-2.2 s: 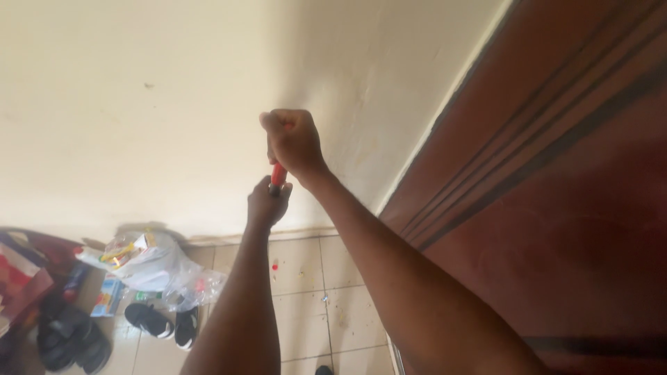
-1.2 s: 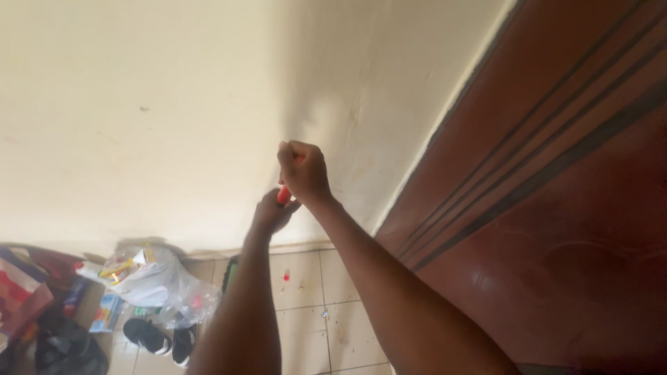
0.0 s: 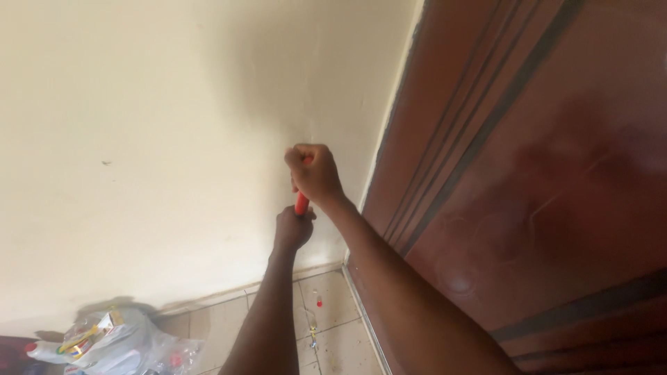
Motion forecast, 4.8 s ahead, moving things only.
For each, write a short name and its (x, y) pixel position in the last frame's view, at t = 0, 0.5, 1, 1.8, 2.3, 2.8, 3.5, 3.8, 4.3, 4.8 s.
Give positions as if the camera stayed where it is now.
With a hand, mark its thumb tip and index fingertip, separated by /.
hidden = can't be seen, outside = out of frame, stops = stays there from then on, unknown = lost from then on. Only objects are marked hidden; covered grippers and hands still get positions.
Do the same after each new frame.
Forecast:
broom with red grip and green head: (300, 211) (336, 227) (320, 216) (388, 260) (394, 273) (326, 274) (322, 275) (313, 321) (387, 298) (457, 361)
left hand: (308, 214)/(311, 218) (344, 228)/(344, 225) (328, 209)/(328, 212) (401, 249)/(394, 261) (410, 259)/(398, 275) (349, 254)/(335, 272) (338, 264)/(335, 269) (352, 265)/(345, 253) (400, 278)/(395, 280) (456, 326)/(453, 313)
right hand: (287, 151)/(296, 173) (331, 176)/(338, 196) (304, 160)/(319, 184) (402, 205)/(410, 228) (393, 221)/(406, 246) (299, 232)/(319, 251) (304, 239)/(319, 260) (276, 302)/(291, 314) (380, 266)/(397, 290) (490, 317)/(507, 353)

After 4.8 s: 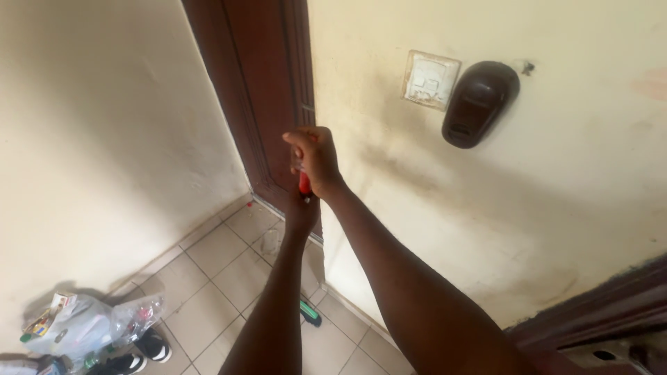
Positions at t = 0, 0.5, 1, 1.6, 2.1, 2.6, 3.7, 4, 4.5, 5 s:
broom with red grip and green head: (306, 198) (337, 260) (355, 262) (335, 269) (287, 351) outside hidden hidden hidden hidden
left hand: (316, 192)/(313, 186) (345, 218)/(343, 213) (370, 220)/(364, 218) (336, 226)/(337, 220) (277, 291)/(275, 291) outside unknown
right hand: (287, 137)/(302, 154) (335, 147)/(341, 164) (373, 177)/(377, 174) (328, 181)/(337, 182) (232, 265)/(247, 255) outside unknown

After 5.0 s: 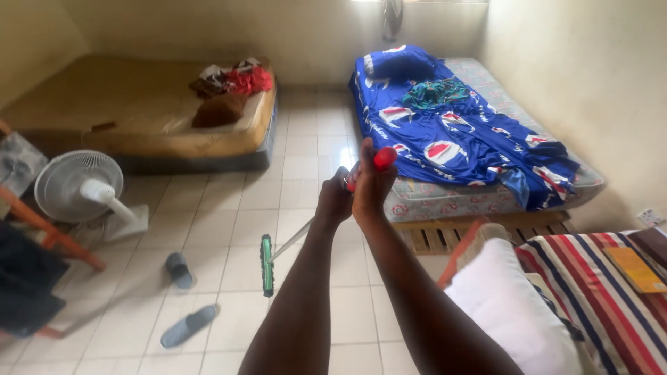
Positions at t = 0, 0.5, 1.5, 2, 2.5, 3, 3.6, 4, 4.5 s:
broom with red grip and green head: (306, 226) (285, 173) (271, 132) (291, 140) (325, 174) (334, 168) (371, 221) (374, 236) (380, 179)
left hand: (361, 185)/(349, 180) (327, 156)/(329, 150) (312, 138)/(310, 139) (334, 153)/(341, 153) (375, 200)/(381, 199) (366, 203)/(366, 196) (399, 272)/(400, 266) (436, 285)/(430, 280) (396, 204)/(392, 211)
right hand: (367, 140)/(366, 163) (334, 103)/(331, 121) (302, 92)/(305, 105) (327, 113)/(322, 122) (370, 139)/(362, 152) (362, 164)/(351, 171) (409, 223)/(395, 236) (453, 222)/(434, 232) (394, 136)/(386, 153)

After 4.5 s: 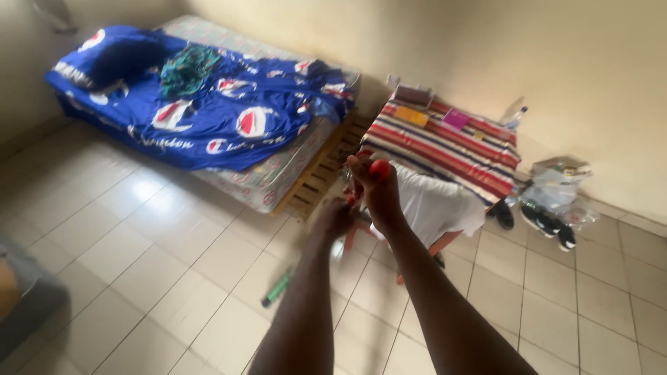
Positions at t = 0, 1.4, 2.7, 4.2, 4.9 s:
broom with red grip and green head: (344, 203) (340, 222) (286, 254) (279, 251) (280, 250)
left hand: (358, 206)/(355, 214) (355, 224)/(353, 227) (347, 220)/(344, 225) (340, 220)/(337, 228) (338, 222)/(338, 227)
right hand: (351, 159)/(361, 181) (346, 187)/(356, 209) (355, 184)/(364, 202) stops

